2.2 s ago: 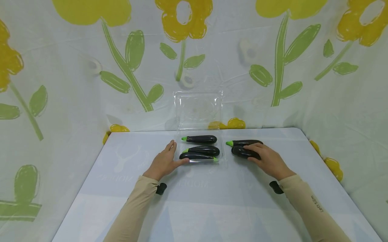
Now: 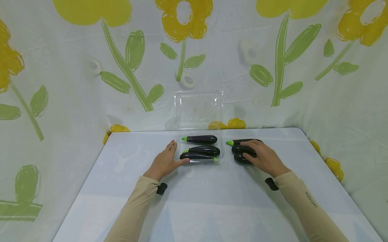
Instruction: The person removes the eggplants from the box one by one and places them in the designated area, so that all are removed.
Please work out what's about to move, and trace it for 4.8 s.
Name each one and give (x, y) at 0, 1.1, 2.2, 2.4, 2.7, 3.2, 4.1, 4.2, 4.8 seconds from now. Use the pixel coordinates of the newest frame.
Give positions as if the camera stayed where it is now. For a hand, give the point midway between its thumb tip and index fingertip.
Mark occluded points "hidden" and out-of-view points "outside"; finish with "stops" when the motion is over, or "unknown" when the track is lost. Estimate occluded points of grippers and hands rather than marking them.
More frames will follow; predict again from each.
right hand: (242, 151) (222, 140) (204, 138) (202, 139) (199, 139) (197, 140) (199, 142) stops

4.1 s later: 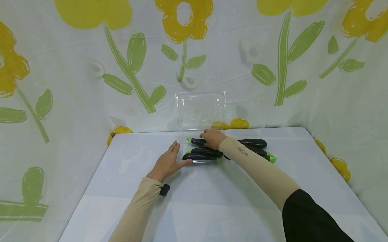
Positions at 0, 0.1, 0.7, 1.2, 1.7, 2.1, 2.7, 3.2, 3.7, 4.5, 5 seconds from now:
dark purple eggplant: (203, 142) (203, 142) (203, 142) (202, 142) (201, 136) (203, 135) (222, 139) (240, 143) (250, 157) (254, 165) (255, 167)
right hand: (201, 142) (201, 143) (201, 143) (200, 142) (200, 136) (205, 136) (224, 140) (240, 145) (251, 158) (256, 166) (258, 167)

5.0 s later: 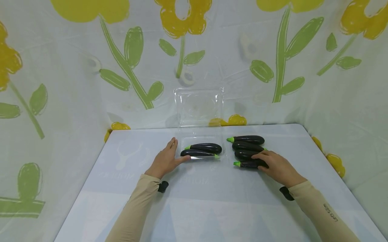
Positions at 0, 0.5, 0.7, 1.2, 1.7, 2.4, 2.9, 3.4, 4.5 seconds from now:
right hand: (255, 164) (253, 163) (253, 161) (252, 158) (239, 153) (217, 146) (204, 141) (202, 145) (201, 141)

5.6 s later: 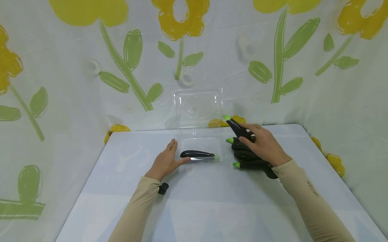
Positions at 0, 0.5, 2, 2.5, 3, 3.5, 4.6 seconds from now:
dark purple eggplant: (239, 130) (261, 130) (276, 155) (276, 155) stops
right hand: (239, 133) (262, 131) (274, 152) (275, 152) (275, 149) (263, 140) (211, 144)

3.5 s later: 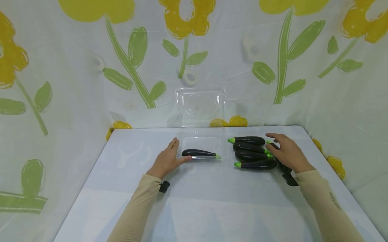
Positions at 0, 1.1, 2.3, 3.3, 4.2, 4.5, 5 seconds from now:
dark purple eggplant: (200, 153) (200, 153) (200, 154) (200, 151) (202, 143) (204, 139) (216, 133)
right hand: (265, 140) (214, 143) (192, 149) (193, 152) (195, 142) (198, 138) (211, 132)

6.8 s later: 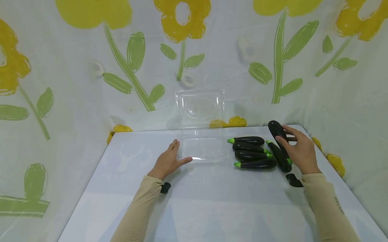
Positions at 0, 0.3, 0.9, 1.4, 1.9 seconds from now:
dark purple eggplant: (281, 139) (286, 141) (289, 147) (288, 150) (286, 155)
right hand: (280, 133) (285, 133) (286, 140) (287, 142) (285, 145)

